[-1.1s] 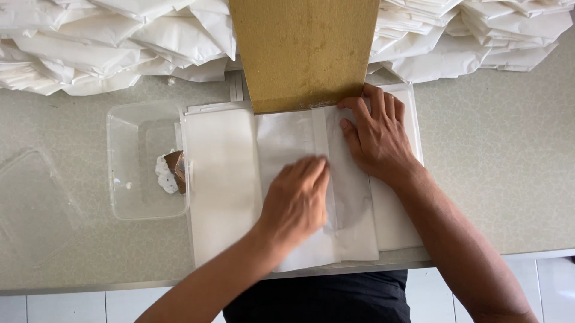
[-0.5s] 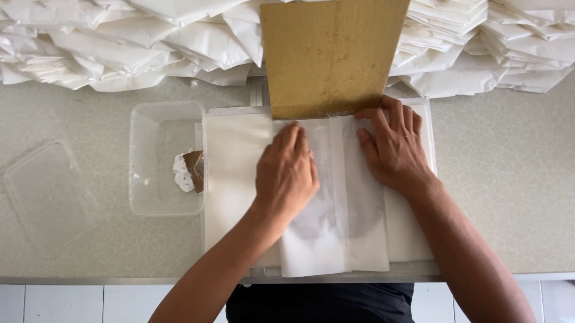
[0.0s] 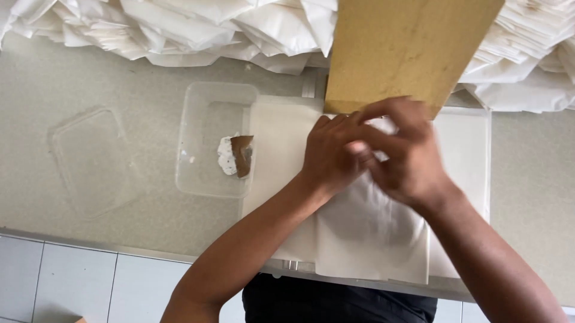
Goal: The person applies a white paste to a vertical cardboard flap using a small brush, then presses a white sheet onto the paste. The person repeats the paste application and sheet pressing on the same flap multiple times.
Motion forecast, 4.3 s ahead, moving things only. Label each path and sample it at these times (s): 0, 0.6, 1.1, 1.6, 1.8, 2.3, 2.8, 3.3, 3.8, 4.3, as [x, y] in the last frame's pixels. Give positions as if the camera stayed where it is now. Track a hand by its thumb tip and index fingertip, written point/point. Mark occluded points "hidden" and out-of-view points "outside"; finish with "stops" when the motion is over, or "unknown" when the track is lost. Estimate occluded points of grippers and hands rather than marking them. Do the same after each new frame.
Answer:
small brown paste spreader: [242, 153] [215, 147] [315, 121] [226, 165] [234, 161] stops
tan cardboard form with flap: [402, 52] [402, 52] [402, 52] [402, 52] [402, 52] [406, 56] [413, 52] [413, 56] [411, 56] [428, 47]
folded white paper sheet: [376, 208] [376, 208] [376, 208] [376, 208] [376, 208] [374, 199] [384, 208] [388, 212] [385, 212] [392, 207]
left hand: [366, 136]/[371, 135] [362, 127]/[348, 131] [352, 123]/[353, 110] [346, 109]/[342, 121] [322, 112]/[316, 80] [335, 110]/[322, 79] [341, 105]/[339, 89] [341, 112]/[341, 95] [339, 112]/[341, 97] [342, 110]/[338, 92]
right hand: [352, 146]/[345, 136] [220, 127]/[217, 128] [322, 118]/[320, 103] [240, 164]/[239, 176] [300, 139]/[313, 139] [438, 93]/[466, 98] [444, 89]/[451, 114] [448, 91]/[456, 119] [448, 91]/[453, 119] [467, 88]/[462, 87]

